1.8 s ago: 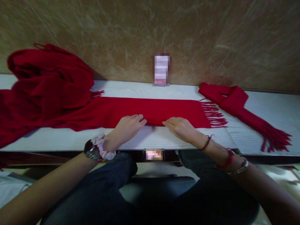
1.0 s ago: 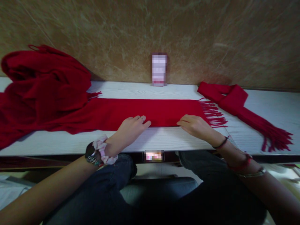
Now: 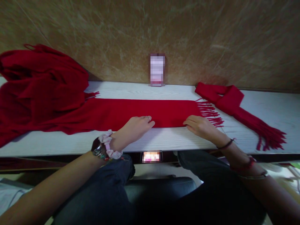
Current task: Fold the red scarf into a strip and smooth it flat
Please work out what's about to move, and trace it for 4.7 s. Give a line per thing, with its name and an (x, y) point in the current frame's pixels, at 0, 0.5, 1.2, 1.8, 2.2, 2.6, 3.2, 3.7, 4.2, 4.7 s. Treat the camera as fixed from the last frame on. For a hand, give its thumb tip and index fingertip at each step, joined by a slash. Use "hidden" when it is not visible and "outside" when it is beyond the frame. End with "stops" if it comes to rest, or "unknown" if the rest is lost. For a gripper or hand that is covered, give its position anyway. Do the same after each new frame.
long red fringed scarf: (130, 111) (130, 111) (130, 113) (126, 115) (131, 115) (134, 117) (126, 107) (134, 117) (136, 115) (151, 109)
left hand: (148, 126)/(151, 125) (149, 125)/(154, 123) (114, 124)/(127, 123) (91, 125)/(104, 123) (120, 122)/(129, 115) (152, 104)/(153, 100) (151, 123)/(156, 115) (152, 102)/(153, 100) (155, 101)/(157, 98) (174, 82)/(177, 77)
right hand: (188, 124)/(185, 127) (196, 124)/(192, 126) (203, 122)/(198, 125) (208, 124)/(204, 126) (202, 125)/(200, 125) (163, 131)/(161, 127) (160, 128)/(161, 130) (158, 130)/(157, 133) (158, 129)/(158, 131) (187, 116)/(183, 115)

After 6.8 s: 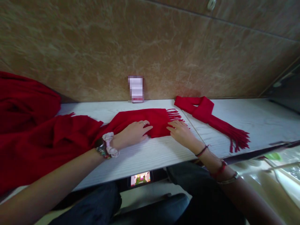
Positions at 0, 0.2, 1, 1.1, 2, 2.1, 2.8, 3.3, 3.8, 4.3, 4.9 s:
long red fringed scarf: (120, 123) (116, 125) (117, 127) (118, 127) (117, 127) (116, 127) (115, 129) (116, 129) (115, 129) stops
left hand: (147, 134)/(153, 128) (144, 134)/(151, 128) (146, 130)/(150, 128) (146, 130)/(150, 129) (157, 130)/(159, 121) (158, 129)/(158, 120) (154, 122)/(151, 114) unknown
right hand: (170, 130)/(166, 129) (169, 132)/(164, 130) (170, 129)/(165, 127) (170, 128)/(165, 126) (171, 139)/(164, 134) (169, 132)/(164, 128) (160, 119)/(162, 112) (168, 116)/(168, 111) (164, 125)/(163, 118) (158, 128)/(158, 119) (163, 128)/(161, 120)

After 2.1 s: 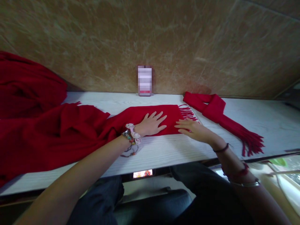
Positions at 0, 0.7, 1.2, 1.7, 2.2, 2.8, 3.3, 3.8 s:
left hand: (166, 125)/(166, 116) (162, 117)/(159, 109) unknown
right hand: (178, 129)/(172, 125) (167, 114)/(169, 107) (176, 113)/(176, 107) (172, 122)/(170, 114) (166, 124)/(165, 115) (170, 124)/(169, 116) (173, 123)/(171, 115) (165, 116)/(162, 109)

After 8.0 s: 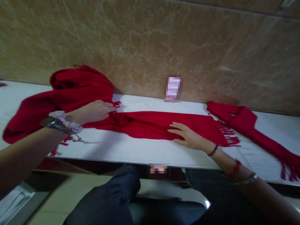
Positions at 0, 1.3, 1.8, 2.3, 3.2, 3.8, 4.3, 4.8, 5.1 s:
long red fringed scarf: (134, 124) (137, 121) (137, 118) (136, 119) (137, 121) (139, 122) stops
right hand: (174, 139)/(167, 131) (181, 140)/(174, 138) (183, 137)/(175, 134) (182, 139)/(175, 137) (184, 139)/(175, 139) (182, 145)/(174, 137) (180, 136)/(175, 128) (177, 134)/(173, 125) (179, 137)/(175, 127)

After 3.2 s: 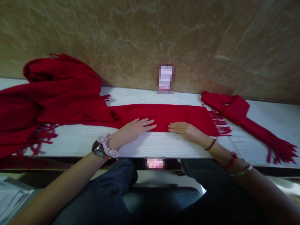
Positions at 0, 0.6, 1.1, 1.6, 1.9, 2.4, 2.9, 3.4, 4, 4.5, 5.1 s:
left hand: (142, 129)/(155, 127) (152, 136)/(158, 127) (157, 128)/(161, 119) (161, 130)/(164, 122) (153, 125)/(157, 125) (152, 124)/(155, 124) (148, 127)/(155, 126) (161, 134)/(165, 125) (165, 120)/(168, 114) (164, 119)/(165, 113) (166, 118)/(167, 111)
right hand: (176, 131)/(167, 131) (175, 137)/(167, 129) (173, 128)/(168, 120) (170, 126)/(166, 117) (171, 129)/(167, 119) (178, 127)/(169, 124) (189, 129)/(181, 127) (189, 131)/(179, 127) (177, 120)/(174, 112) (176, 119)/(175, 111) (183, 115)/(181, 109)

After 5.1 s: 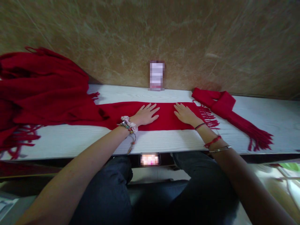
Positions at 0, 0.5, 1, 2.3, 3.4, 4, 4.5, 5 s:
left hand: (158, 116)/(159, 108) (162, 113)/(160, 106) (165, 114)/(166, 106) (168, 128)/(171, 126) (169, 124)/(171, 124) (163, 122)/(165, 121) (160, 119)/(162, 118) (152, 124)/(166, 123)
right hand: (174, 112)/(173, 106) (175, 112)/(173, 106) (178, 111)/(176, 105) (182, 128)/(179, 124) (182, 124)/(179, 123) (184, 125)/(177, 120) (183, 125)/(176, 122) (181, 127)/(174, 124)

